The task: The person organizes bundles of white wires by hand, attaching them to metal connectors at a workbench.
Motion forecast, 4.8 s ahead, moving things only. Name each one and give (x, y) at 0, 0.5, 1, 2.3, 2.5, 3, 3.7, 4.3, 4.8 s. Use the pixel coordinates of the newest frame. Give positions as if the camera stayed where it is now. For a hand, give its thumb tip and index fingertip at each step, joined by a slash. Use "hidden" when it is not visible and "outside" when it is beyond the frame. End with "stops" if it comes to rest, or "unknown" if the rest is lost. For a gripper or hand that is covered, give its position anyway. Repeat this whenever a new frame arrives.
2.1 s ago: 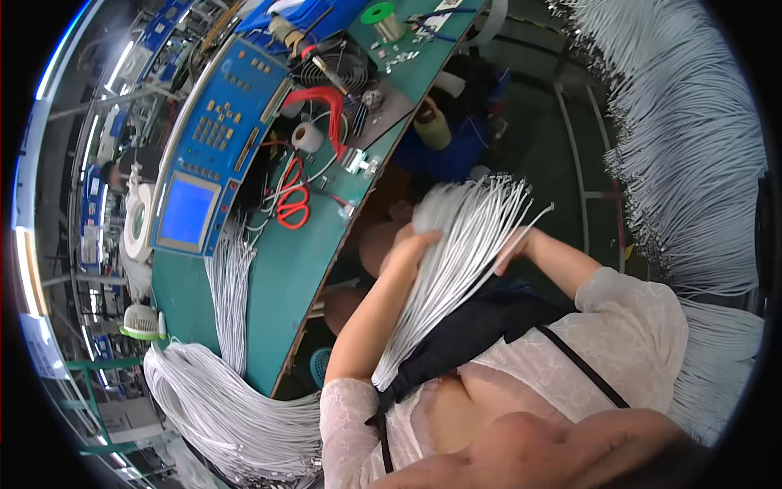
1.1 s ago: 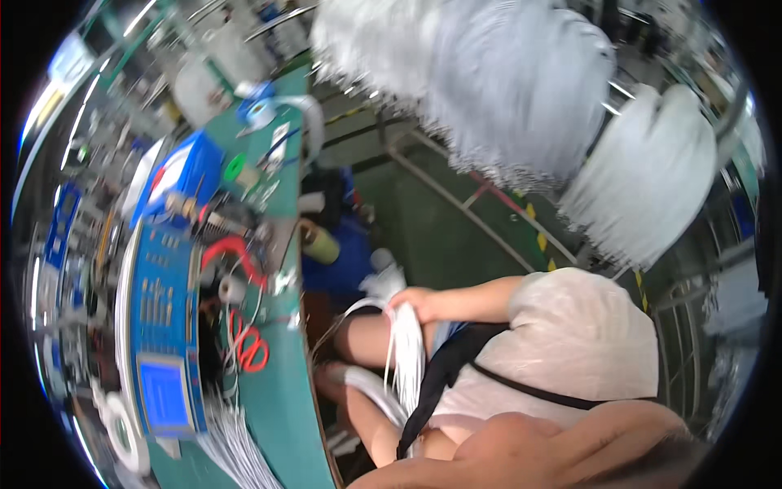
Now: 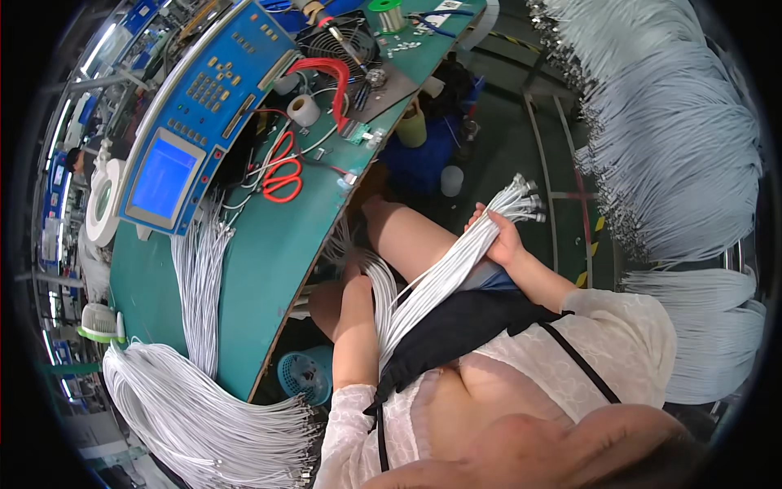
bundle of white cables with metal USB plugs: (437, 281) (383, 251) (375, 236) stops
left hand: (354, 248)/(354, 250) (409, 240)/(393, 220) (404, 221)/(385, 206) (389, 222)/(378, 216) (390, 221)/(379, 215) (394, 223)/(384, 213) (397, 221)/(378, 208) (396, 222)/(385, 215) (401, 225)/(388, 215)
right hand: (486, 214)/(483, 215) (409, 271)/(396, 256) (383, 185)/(384, 194) (381, 185)/(384, 192) (384, 186)/(387, 192) (380, 192)/(382, 202) (372, 192)/(373, 200) (375, 181)/(375, 191) (383, 184)/(388, 196)

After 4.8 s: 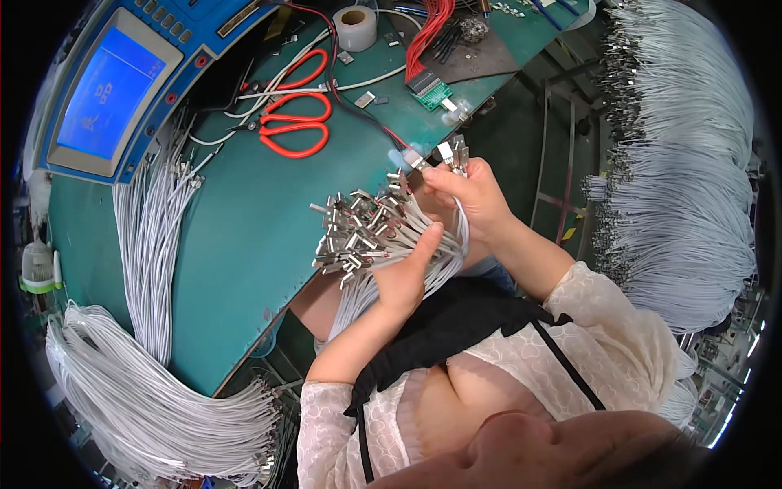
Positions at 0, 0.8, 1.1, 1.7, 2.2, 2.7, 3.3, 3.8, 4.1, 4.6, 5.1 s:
left hand: (437, 229)/(420, 208) (429, 226)/(413, 204) (431, 218)/(412, 194) (435, 226)/(416, 206) (439, 231)/(416, 206) (436, 225)/(412, 204) (429, 233)/(408, 216) (436, 234)/(417, 217) (436, 232)/(420, 219) (441, 233)/(430, 223) (440, 233)/(428, 219)
right hand: (431, 172)/(431, 188) (431, 168)/(430, 180) (417, 176)/(416, 189) (423, 173)/(421, 181) (431, 172)/(427, 188) (427, 184)/(427, 191) (437, 175)/(436, 187) (458, 244)/(456, 243) (456, 242)/(453, 243) (461, 244)/(458, 245) (455, 241)/(457, 239)

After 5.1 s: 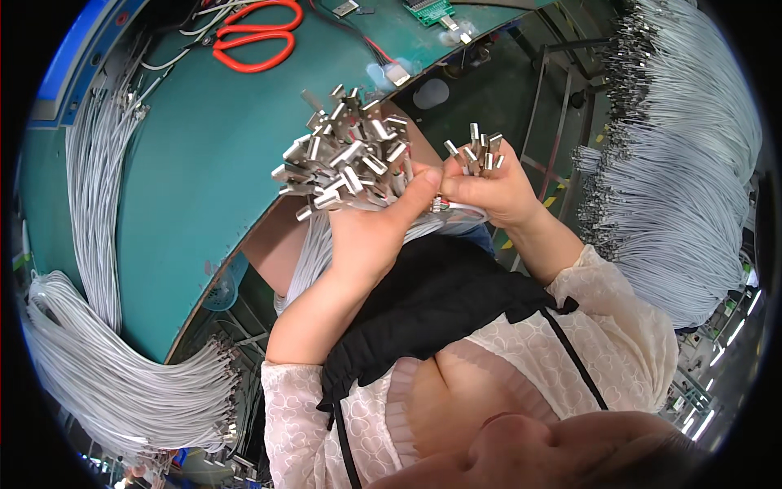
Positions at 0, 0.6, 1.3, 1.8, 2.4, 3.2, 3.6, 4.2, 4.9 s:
bundle of white cables with metal USB plugs: (376, 187) (365, 192) (375, 180) (377, 178) (368, 178) (374, 178) (373, 164) (376, 170) (378, 178)
left hand: (430, 174)/(416, 156) (424, 173)/(406, 153) (426, 166)/(395, 132) (424, 157)/(395, 129) (423, 163)/(389, 134) (424, 163)/(410, 150) (415, 145)/(395, 122) (422, 147)/(394, 122) (419, 166)/(394, 139)
right hand: (446, 187)/(449, 186) (453, 181)/(441, 178) (415, 123)/(406, 131) (421, 97)/(416, 120) (419, 107)/(416, 122) (425, 99)/(422, 119) (409, 114)/(414, 136) (427, 99)/(422, 114) (426, 94)/(420, 105)

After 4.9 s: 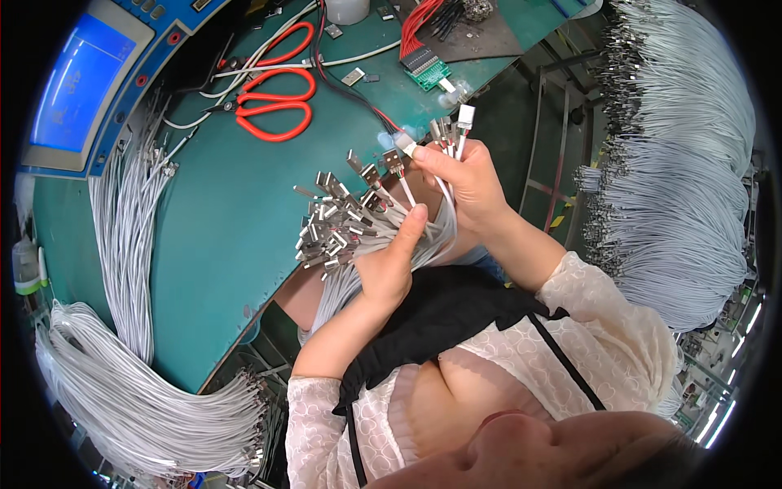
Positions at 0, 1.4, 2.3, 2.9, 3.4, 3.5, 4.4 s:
bundle of white cables with metal USB plugs: (385, 229) (394, 242) (396, 240) (388, 219) (387, 230) (388, 229) (391, 221)
left hand: (420, 216)/(397, 192) (433, 232)/(417, 214) (436, 229)/(420, 205) (426, 206)/(407, 190) (421, 221)/(408, 201) (422, 220)/(407, 199) (423, 199)/(406, 181)
right hand: (420, 154)/(417, 163) (420, 167)/(417, 172) (419, 170)/(421, 173) (414, 155)/(414, 155) (420, 155)/(420, 161) (421, 151)/(419, 158) (412, 160)/(408, 160)

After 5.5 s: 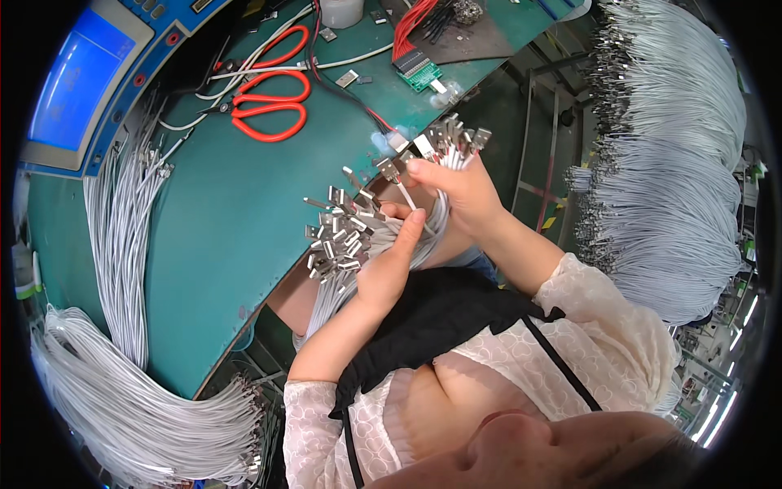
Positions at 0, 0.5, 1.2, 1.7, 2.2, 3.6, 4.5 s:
left hand: (417, 217)/(413, 215) (417, 208)/(412, 200) (411, 220)/(390, 217) (420, 220)/(402, 211) (411, 221)/(396, 217) (428, 219)/(411, 203) (423, 228)/(411, 222)

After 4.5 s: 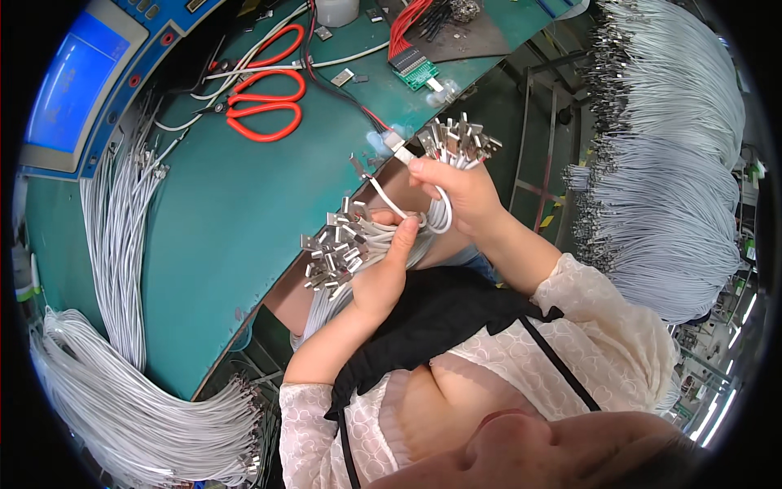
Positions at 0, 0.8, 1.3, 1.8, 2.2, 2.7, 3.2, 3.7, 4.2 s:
bundle of white cables with metal USB plugs: (385, 237) (383, 231) (380, 229) (383, 229) (378, 226) (383, 230) (381, 218) (384, 228) (388, 237)
left hand: (415, 227)/(402, 220) (414, 221)/(398, 207) (409, 210)/(395, 198) (411, 213)/(409, 206) (403, 204)/(402, 202) (408, 214)/(391, 201) (408, 197)/(388, 181) (412, 217)/(398, 213) (415, 220)/(407, 215)
right hand: (416, 167)/(415, 166) (418, 168)/(416, 163) (407, 159)/(404, 155) (414, 161)/(414, 156) (414, 152)/(415, 153) (406, 160)/(405, 158) (394, 160)/(391, 156) (413, 156)/(411, 151) (399, 171)/(399, 163)

